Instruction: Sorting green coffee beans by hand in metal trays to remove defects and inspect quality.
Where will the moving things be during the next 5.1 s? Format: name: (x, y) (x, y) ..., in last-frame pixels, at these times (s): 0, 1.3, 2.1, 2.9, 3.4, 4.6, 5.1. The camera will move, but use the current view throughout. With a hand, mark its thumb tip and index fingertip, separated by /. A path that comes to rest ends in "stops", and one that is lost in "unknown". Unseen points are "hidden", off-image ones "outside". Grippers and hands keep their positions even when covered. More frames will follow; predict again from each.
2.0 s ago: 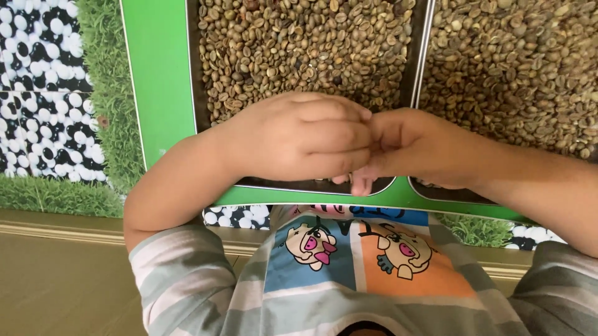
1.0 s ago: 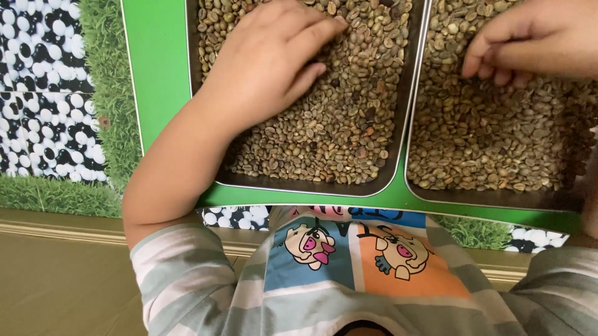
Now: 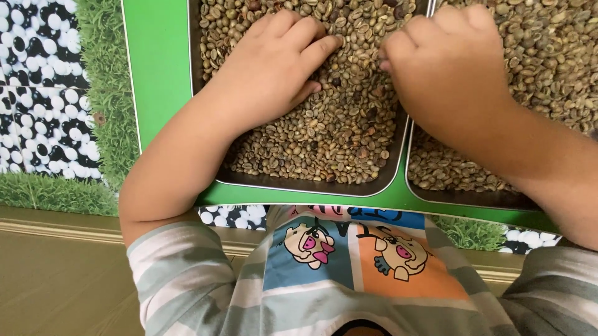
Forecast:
left hand: (314, 83)/(334, 35) (304, 61)/(323, 36) (365, 144)/(392, 127) (370, 135)/(383, 124) (350, 94)/(354, 79) (332, 98)/(327, 85) (325, 107)/(336, 78)
right hand: (386, 55)/(395, 47) (502, 18)/(496, 5) (375, 96)/(349, 125) (494, 46)/(459, 50) (411, 78)/(401, 63) (522, 31)/(501, 34) (524, 52)/(523, 46)

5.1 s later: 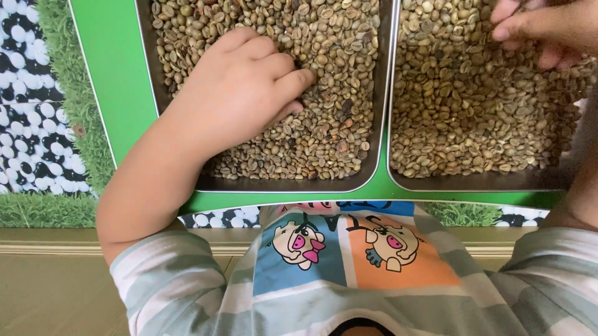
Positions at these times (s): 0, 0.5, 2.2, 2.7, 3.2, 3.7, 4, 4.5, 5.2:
left hand: (297, 102)/(305, 71) (301, 88)/(294, 65) (294, 105)/(294, 79) (274, 59)/(263, 51) (294, 77)/(270, 60) (290, 74)/(270, 63) (295, 83)/(272, 64) (310, 95)/(271, 66) (279, 64)/(272, 59)
right hand: (501, 25)/(500, 18) (377, 89)/(359, 59) unknown

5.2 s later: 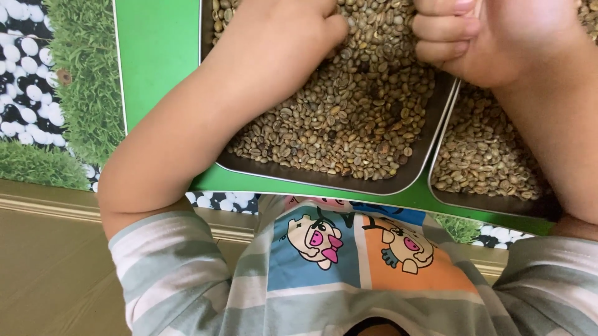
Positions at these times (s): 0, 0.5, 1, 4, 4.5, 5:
left hand: (330, 43)/(323, 36) (364, 41)/(364, 31) (308, 39)/(308, 29) (327, 48)/outside (329, 27)/(317, 19) (336, 18)/(328, 5)
right hand: outside outside/(365, 56) (402, 31)/(422, 18) outside/(431, 27) (372, 39)/(369, 15) (377, 29)/(387, 51)

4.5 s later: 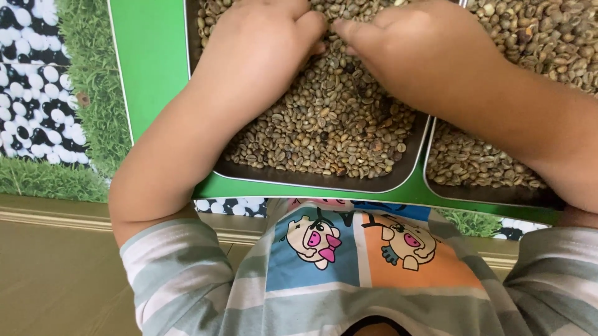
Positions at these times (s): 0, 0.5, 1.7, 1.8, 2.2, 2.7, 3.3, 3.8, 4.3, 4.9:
small handful of green coffee beans: hidden hidden hidden hidden hidden (422, 40) (410, 42) (401, 43) hidden hidden
left hand: (315, 36)/(304, 29) (321, 28)/(312, 16) (342, 41)/(333, 14) (331, 29)/(319, 23) (319, 55)/(322, 30) (319, 54)/(320, 32) (320, 48)/(317, 35) (319, 49)/(316, 42) (327, 61)/(332, 45) (353, 67)/(368, 46)
right hand: (360, 44)/(356, 22) (364, 35)/(375, 55) (544, 81)/(528, 70) (513, 74)/(496, 52) (398, 73)/(406, 68) (405, 68)/(400, 57) (393, 59)/(399, 59) (406, 41)/(400, 50) (361, 77)/(383, 54) (364, 84)/(351, 73)

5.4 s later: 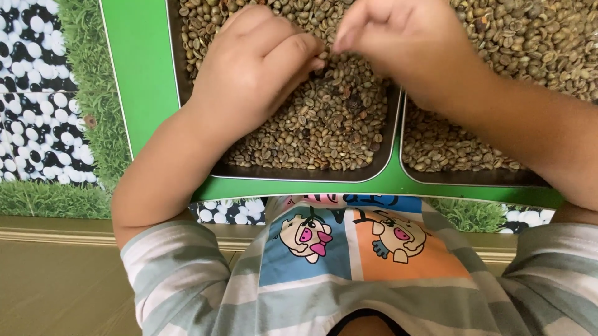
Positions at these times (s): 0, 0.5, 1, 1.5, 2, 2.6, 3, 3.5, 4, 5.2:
left hand: (322, 56)/(316, 44) (316, 55)/(313, 38) (297, 55)/(303, 36) (286, 49)/(281, 40) (293, 51)/(292, 38) (285, 58)/(291, 41) (291, 55)/(289, 44) (286, 53)/(280, 46) (305, 86)/(313, 38) (303, 66)/(302, 42)
right hand: (357, 44)/(348, 48) (349, 40)/(354, 43) (356, 35)/(369, 40) outside/(425, 10) (375, 48)/(386, 45) outside (364, 49)/(366, 36) (378, 5)/(409, 29) (367, 29)/(379, 21) unknown

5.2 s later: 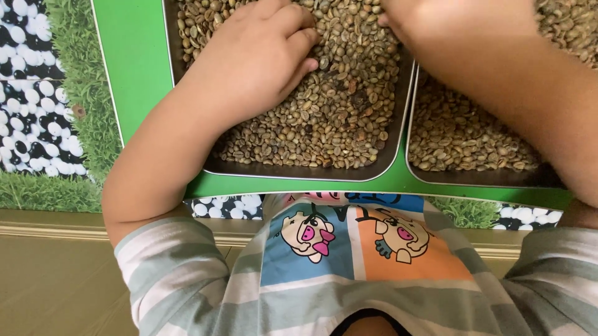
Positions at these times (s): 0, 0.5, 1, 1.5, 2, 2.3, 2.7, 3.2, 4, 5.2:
left hand: (312, 58)/(311, 34) (311, 54)/(317, 30) (325, 72)/(329, 34) (317, 71)/(322, 32) (317, 58)/(324, 31) (300, 64)/(322, 32) (299, 63)/(322, 31) (302, 64)/(323, 31) (302, 64)/(310, 47) (320, 65)/(330, 46)

